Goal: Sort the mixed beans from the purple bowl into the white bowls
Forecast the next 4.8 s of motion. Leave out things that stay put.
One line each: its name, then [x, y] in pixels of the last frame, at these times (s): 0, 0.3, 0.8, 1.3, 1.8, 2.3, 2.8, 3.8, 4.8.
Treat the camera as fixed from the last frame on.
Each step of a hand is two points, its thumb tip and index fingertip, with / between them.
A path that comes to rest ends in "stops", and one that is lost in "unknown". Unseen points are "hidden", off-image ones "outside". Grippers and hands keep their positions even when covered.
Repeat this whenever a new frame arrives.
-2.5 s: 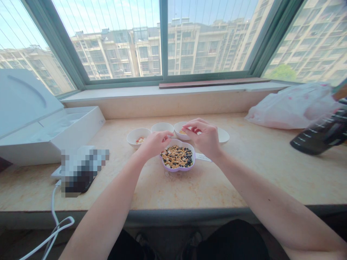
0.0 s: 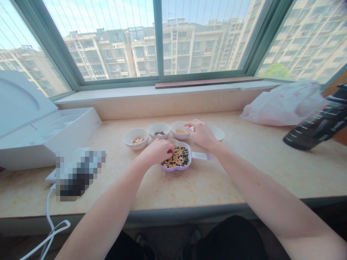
yellow soybean: hidden [171, 145] [157, 120] [168, 129] [174, 137] [174, 136] [183, 125] [182, 124] hidden
left hand: [171, 154]/[172, 157] [170, 145]/[170, 149] [156, 122]/[156, 121] [166, 130]/[166, 129] [173, 137]/[174, 138] [174, 138]/[175, 134] [170, 136]/[173, 135] [170, 143]/[172, 145] [165, 148]/[168, 154]
right hand: [187, 129]/[183, 127] [185, 130]/[182, 130] [180, 133]/[177, 134] [175, 135]/[173, 137] [175, 140]/[172, 142] [174, 136]/[174, 140] [182, 123]/[184, 136] [181, 125]/[180, 126] [185, 128]/[182, 128]

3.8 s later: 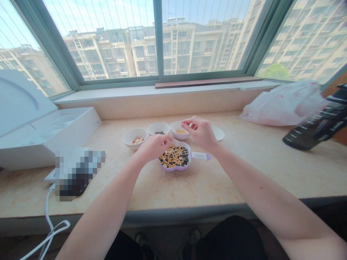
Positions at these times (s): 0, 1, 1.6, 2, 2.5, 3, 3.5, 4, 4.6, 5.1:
small green bean: hidden hidden hidden hidden hidden hidden hidden [170, 146] [164, 135] [164, 133]
left hand: [170, 143]/[172, 145] [165, 148]/[168, 154] [169, 150]/[168, 156] [168, 151]/[169, 155] [167, 150]/[168, 155] [166, 150]/[166, 155] [168, 149]/[168, 154] [168, 148]/[168, 152] [158, 121]/[159, 128] [161, 124]/[160, 129]
right hand: [181, 125]/[180, 126] [185, 128]/[182, 128] [181, 131]/[179, 132] [181, 132]/[178, 132] [179, 134]/[177, 134] [178, 134]/[177, 134] stops

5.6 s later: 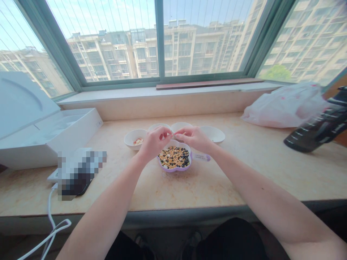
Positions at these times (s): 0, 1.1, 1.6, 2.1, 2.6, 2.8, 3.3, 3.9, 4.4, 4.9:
small green bean: [173, 135] [176, 132] [178, 131] [202, 115] [203, 129] hidden hidden hidden hidden hidden
pale peanut: hidden hidden hidden hidden hidden hidden [171, 153] [171, 150] [167, 131] [174, 136]
left hand: [170, 136]/[170, 137] [167, 133]/[171, 131] [169, 136]/[172, 133] [167, 137]/[169, 137] [168, 142]/[170, 145] [169, 147]/[171, 150] [165, 157]/[172, 160] [169, 151]/[172, 155] [167, 131]/[169, 128] [174, 137]/[176, 138]
right hand: [175, 136]/[173, 139] [176, 134]/[176, 135] [177, 133]/[178, 134] [203, 114]/[202, 121] [207, 131]/[204, 131] [203, 128]/[201, 128] [178, 140]/[177, 143] stops

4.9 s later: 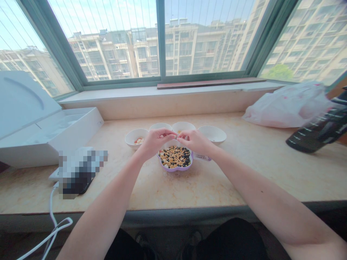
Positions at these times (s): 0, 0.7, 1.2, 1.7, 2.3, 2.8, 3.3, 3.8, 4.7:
pale peanut: [175, 136] [176, 139] [168, 130] [138, 133] hidden hidden hidden hidden hidden
yellow soybean: hidden hidden hidden hidden hidden [173, 158] [174, 149] [180, 131] [180, 130]
left hand: [175, 137]/[177, 137] [177, 140]/[179, 143] [170, 131]/[171, 132] [137, 131]/[138, 131] [138, 137]/[138, 137] [143, 135]/[143, 137] [144, 134]/[145, 135] [164, 138]/[165, 140] [169, 146]/[170, 148]
right hand: [179, 140]/[178, 143] [178, 141]/[178, 143] [179, 140]/[178, 143] [179, 141]/[178, 143] [178, 161]/[175, 161] [174, 159]/[175, 163] [175, 150]/[176, 151] [180, 131]/[181, 133] [179, 129]/[179, 135]

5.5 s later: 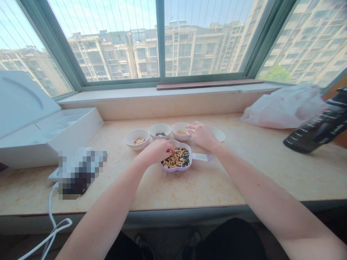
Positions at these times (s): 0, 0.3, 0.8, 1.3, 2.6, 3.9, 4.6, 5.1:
yellow soybean: hidden hidden [174, 156] [172, 142] [170, 134] [176, 137] [187, 128] hidden
left hand: [170, 153]/[173, 157] [170, 154]/[173, 158] [171, 156]/[171, 161] [171, 142]/[172, 146] [167, 137]/[168, 137] [172, 142]/[174, 141] [177, 159]/[181, 161] [175, 159]/[176, 164]
right hand: [189, 131]/[184, 129] [190, 130]/[186, 131] [183, 134]/[182, 135] [183, 134]/[181, 135] [178, 137]/[176, 136] [177, 135]/[177, 138] [188, 130]/[185, 129] [184, 131]/[183, 131]

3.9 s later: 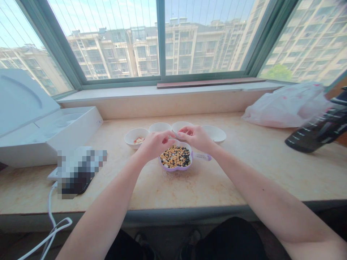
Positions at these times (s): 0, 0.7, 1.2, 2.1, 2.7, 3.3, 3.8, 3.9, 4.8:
yellow soybean: [176, 136] [187, 127] hidden hidden hidden hidden hidden hidden hidden
yellow soybean: hidden hidden [178, 158] [172, 143] [161, 122] [155, 120] [163, 123] [165, 125] [176, 139]
left hand: [173, 141]/[174, 140] [177, 158]/[181, 160] [175, 159]/[176, 163] [174, 146]/[171, 147] [160, 122]/[159, 126] [154, 119]/[151, 121] [163, 124]/[163, 123] [165, 125]/[164, 125] [177, 141]/[178, 142]
right hand: [177, 134]/[177, 137] [188, 129]/[186, 128] [185, 130]/[184, 130] [183, 132]/[182, 132] [182, 133]/[179, 134] [181, 134]/[179, 135] [181, 134]/[179, 135] [181, 134]/[179, 135] [177, 142]/[175, 145]

